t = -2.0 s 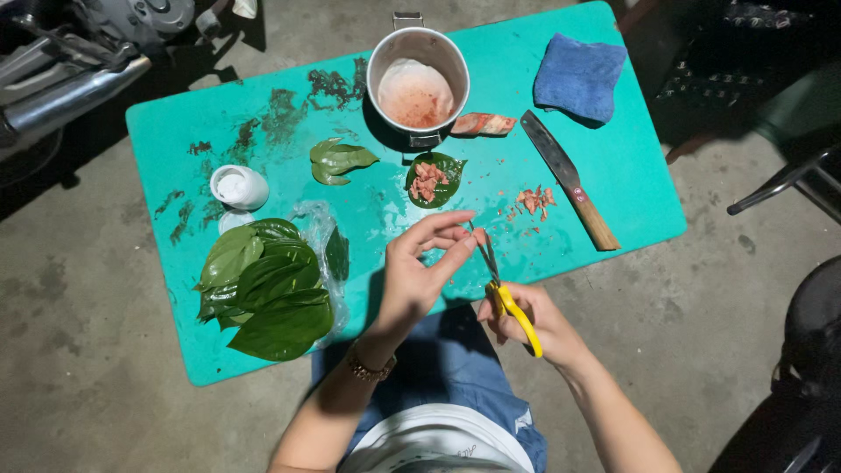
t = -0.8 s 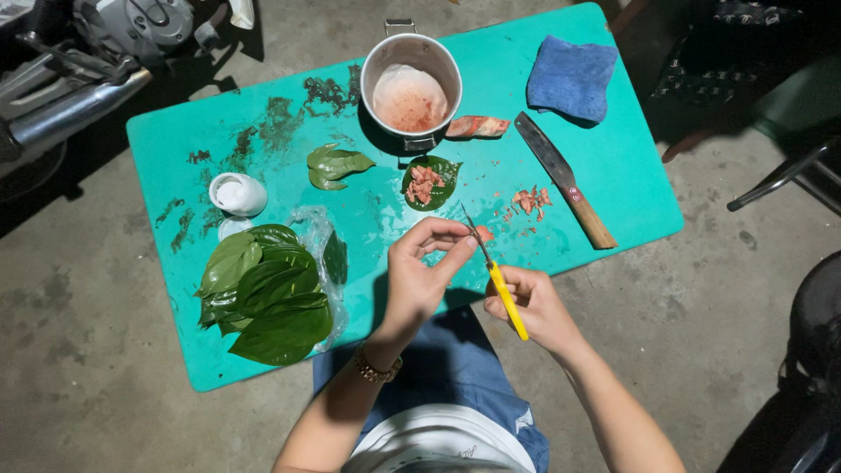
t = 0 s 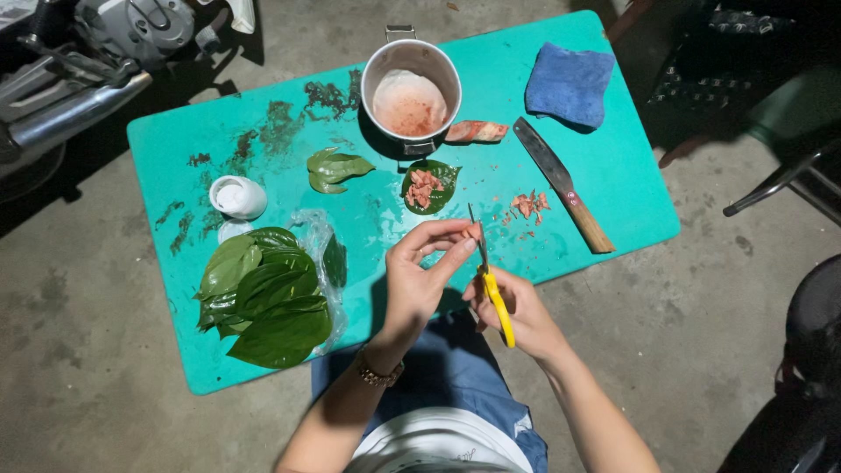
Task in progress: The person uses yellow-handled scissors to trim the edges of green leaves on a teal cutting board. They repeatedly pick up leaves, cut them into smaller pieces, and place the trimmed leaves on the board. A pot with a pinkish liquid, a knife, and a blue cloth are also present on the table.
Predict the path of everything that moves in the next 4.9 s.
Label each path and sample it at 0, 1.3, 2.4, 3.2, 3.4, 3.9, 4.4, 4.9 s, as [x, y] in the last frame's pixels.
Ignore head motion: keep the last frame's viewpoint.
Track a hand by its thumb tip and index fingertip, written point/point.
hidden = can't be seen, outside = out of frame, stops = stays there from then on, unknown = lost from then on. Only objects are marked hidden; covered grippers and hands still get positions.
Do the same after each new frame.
yellow-handled scissors: [489, 277] [491, 272] [547, 215] [550, 211] [567, 206] [499, 217] [486, 223] [487, 224]
small pink sliver of bark or nut: [473, 231] [475, 228] [494, 243] [489, 237] [484, 235] [448, 242] hidden hidden
left hand: [471, 244]/[470, 226] [472, 243]/[466, 223] [481, 251]/[487, 242] [491, 249]/[479, 233] [486, 246]/[479, 236] [451, 244]/[448, 239] [435, 111]/[426, 114] [431, 98]/[433, 99]
right hand: [476, 308]/[469, 298] [485, 309]/[475, 293] [504, 248]/[506, 230] [498, 237]/[514, 218] [518, 223]/[527, 214] [498, 233]/[519, 236] [498, 239]/[500, 235] [520, 188]/[517, 191]

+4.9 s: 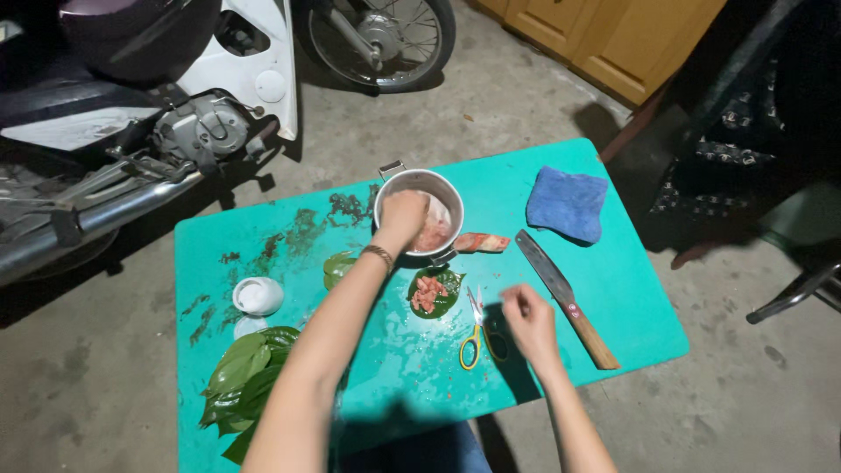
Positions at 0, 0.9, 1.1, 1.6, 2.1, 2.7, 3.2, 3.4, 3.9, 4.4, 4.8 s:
yellow-handled scissors: [478, 328] [478, 328] [478, 328] [465, 324] [493, 333] [433, 271] [447, 226] [446, 227] [423, 230] [413, 249] [423, 271]
metal pot with two handles: [419, 213] [419, 213] [402, 222] [387, 228] [387, 228] [387, 228] [421, 220] [412, 217] [396, 237] [382, 229] [387, 231]
left hand: [425, 209]/[427, 209] [373, 245]/[375, 239] [388, 250]/[390, 241] [408, 297]/[411, 285] [284, 400]/[281, 386] [252, 418]/[250, 405] [239, 416]/[240, 402] [264, 399]/[265, 383] [249, 419]/[249, 402] [231, 430]/[230, 413] [264, 438]/[255, 432]
right hand: [508, 298]/[505, 299] [414, 239]/[411, 238] [439, 224]/[436, 208] [464, 350]/[484, 340] [500, 347]/[511, 336] [443, 293]/[457, 269] [450, 245]/[461, 227] [451, 234]/[456, 215] [435, 247]/[442, 219] [423, 260]/[424, 267] [420, 272]/[425, 291]

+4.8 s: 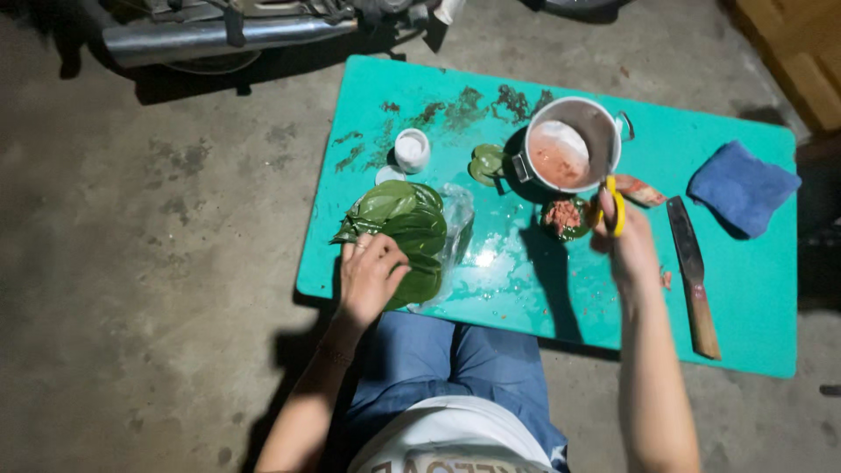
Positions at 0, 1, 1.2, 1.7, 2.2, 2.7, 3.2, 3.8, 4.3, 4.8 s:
yellow-handled scissors: [611, 191] [616, 293] [638, 313] [670, 292] [674, 277] [629, 278] [573, 321] [573, 321] [569, 326] [575, 336]
green betel leaf: hidden [531, 286] [576, 292] [576, 313] [584, 304] [547, 298] [548, 276] [553, 281] stops
left hand: [406, 271]/[403, 263] [519, 296]/[516, 285] [566, 327]/[569, 307] [580, 329]/[578, 280] [585, 301]/[599, 287] [544, 296]/[557, 283] [541, 277]/[547, 254] [548, 279]/[555, 261] [545, 284]/[554, 263] [547, 289]/[556, 269]
right hand: [607, 190]/[597, 211] [549, 288]/[561, 274] [568, 303]/[584, 287] [597, 298]/[610, 288] [602, 286]/[615, 276] [596, 292]/[579, 285] [546, 342]/[533, 330] [548, 342]/[530, 337] [541, 347]/[533, 350] [546, 359]/[541, 359]

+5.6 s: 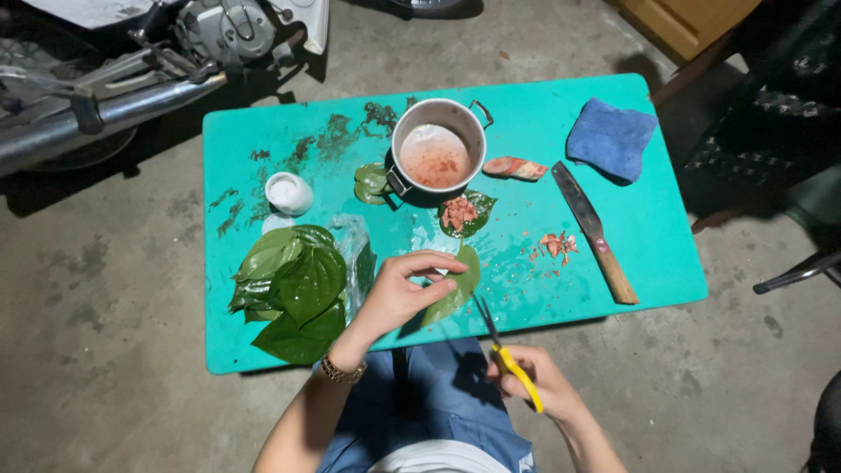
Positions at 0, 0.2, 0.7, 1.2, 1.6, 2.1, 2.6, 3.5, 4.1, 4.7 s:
yellow-handled scissors: [502, 352] [531, 310] [548, 300] [506, 328] [503, 328] [506, 337] [520, 283] [493, 309] [477, 314] [474, 316]
green betel leaf: [456, 284] [472, 288] [500, 277] [497, 276] [491, 279] [482, 273] [467, 275] [406, 248] stops
broad glossy betel leaf: [310, 282] [310, 282] [310, 282] [310, 282] [310, 282] [310, 282] [310, 282] [310, 282] [220, 244] [234, 217]
left hand: [451, 284]/[461, 268] [466, 289]/[479, 277] [500, 277]/[512, 261] [492, 288]/[498, 255] [486, 291]/[493, 258] [476, 286]/[475, 242] [464, 291]/[464, 248] [323, 276]/[293, 256] [182, 245]/[177, 243] [249, 234]/[244, 223]
right hand: [498, 382]/[492, 375] [518, 343]/[525, 331] [545, 325]/[528, 321] [497, 350]/[487, 344] [497, 351]/[490, 347] [506, 364]/[487, 353] [487, 297]/[491, 286] [472, 324]/[466, 317] [460, 334]/[454, 328] [457, 335]/[452, 328]

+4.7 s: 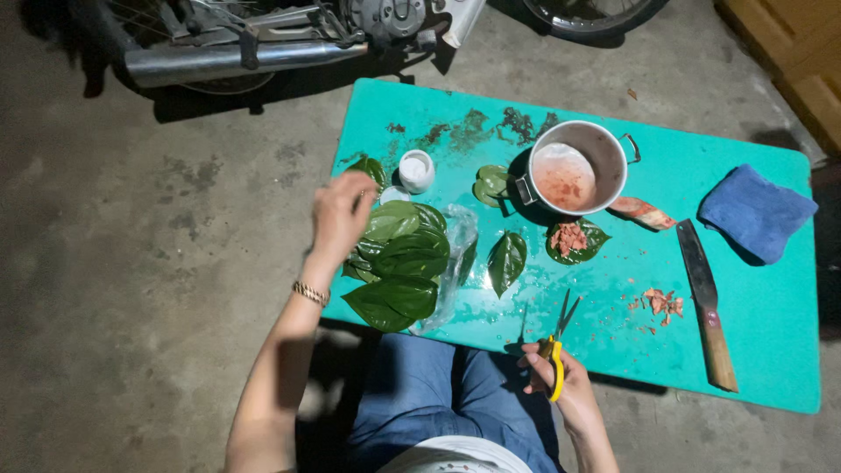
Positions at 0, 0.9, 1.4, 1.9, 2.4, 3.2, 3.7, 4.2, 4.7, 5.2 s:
yellow-handled scissors: [555, 344] [580, 332] [620, 360] [667, 328] [614, 344] [583, 353] [580, 352] [578, 358] [583, 361] [570, 363]
pale green betel leaf: [390, 221] [532, 290] [584, 325] [593, 345] [573, 301] [577, 303] [579, 303] [577, 302] [573, 302] [576, 295]
left hand: [373, 198]/[372, 186] [539, 298]/[547, 281] [593, 326]/[593, 296] [605, 353]/[608, 304] [572, 302]/[590, 286] [577, 310]/[580, 277] [580, 310]/[581, 277] [580, 310]/[588, 278] [576, 310]/[589, 281] [578, 311]/[587, 267]
right hand: [533, 356]/[526, 348] [554, 353]/[575, 331] [598, 374]/[586, 363] [621, 336]/[626, 323] [596, 357]/[571, 347] [570, 376]/[554, 356] [566, 368]/[553, 362] [565, 377]/[556, 377] [571, 380]/[560, 386] [560, 388]/[545, 376]

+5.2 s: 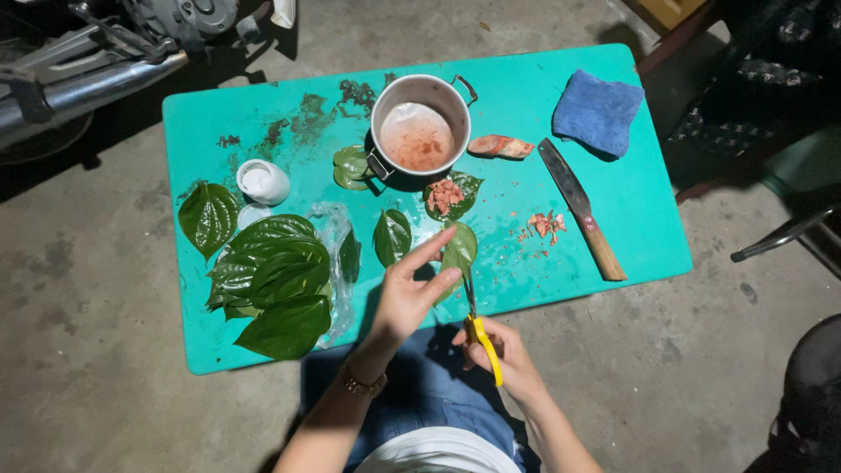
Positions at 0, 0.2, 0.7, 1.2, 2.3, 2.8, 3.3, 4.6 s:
yellow-handled scissors: [476, 322] [477, 318] [474, 323] [486, 323] [464, 318] [489, 251] [523, 240] [555, 231]
pale green betel leaf: [457, 258] [463, 263] [455, 260] [406, 203] [396, 212] stops
dark green betel leaf: [289, 272] [289, 272] [289, 272] [289, 272] [293, 284] [417, 257] [496, 267] [497, 271]
left hand: [458, 275]/[454, 230] [464, 283]/[460, 235] [455, 278]/[454, 233] [396, 225]/[380, 184] [293, 277]/[280, 278] [398, 253]/[395, 238] [483, 269]/[476, 244] [479, 297]/[489, 262]
right hand: [471, 350]/[460, 342] [470, 345]/[460, 338] [470, 350]/[463, 352] [480, 342]/[467, 347] [456, 339]/[450, 347] [461, 284]/[463, 267] [495, 261]/[496, 245] [518, 254]/[522, 244]

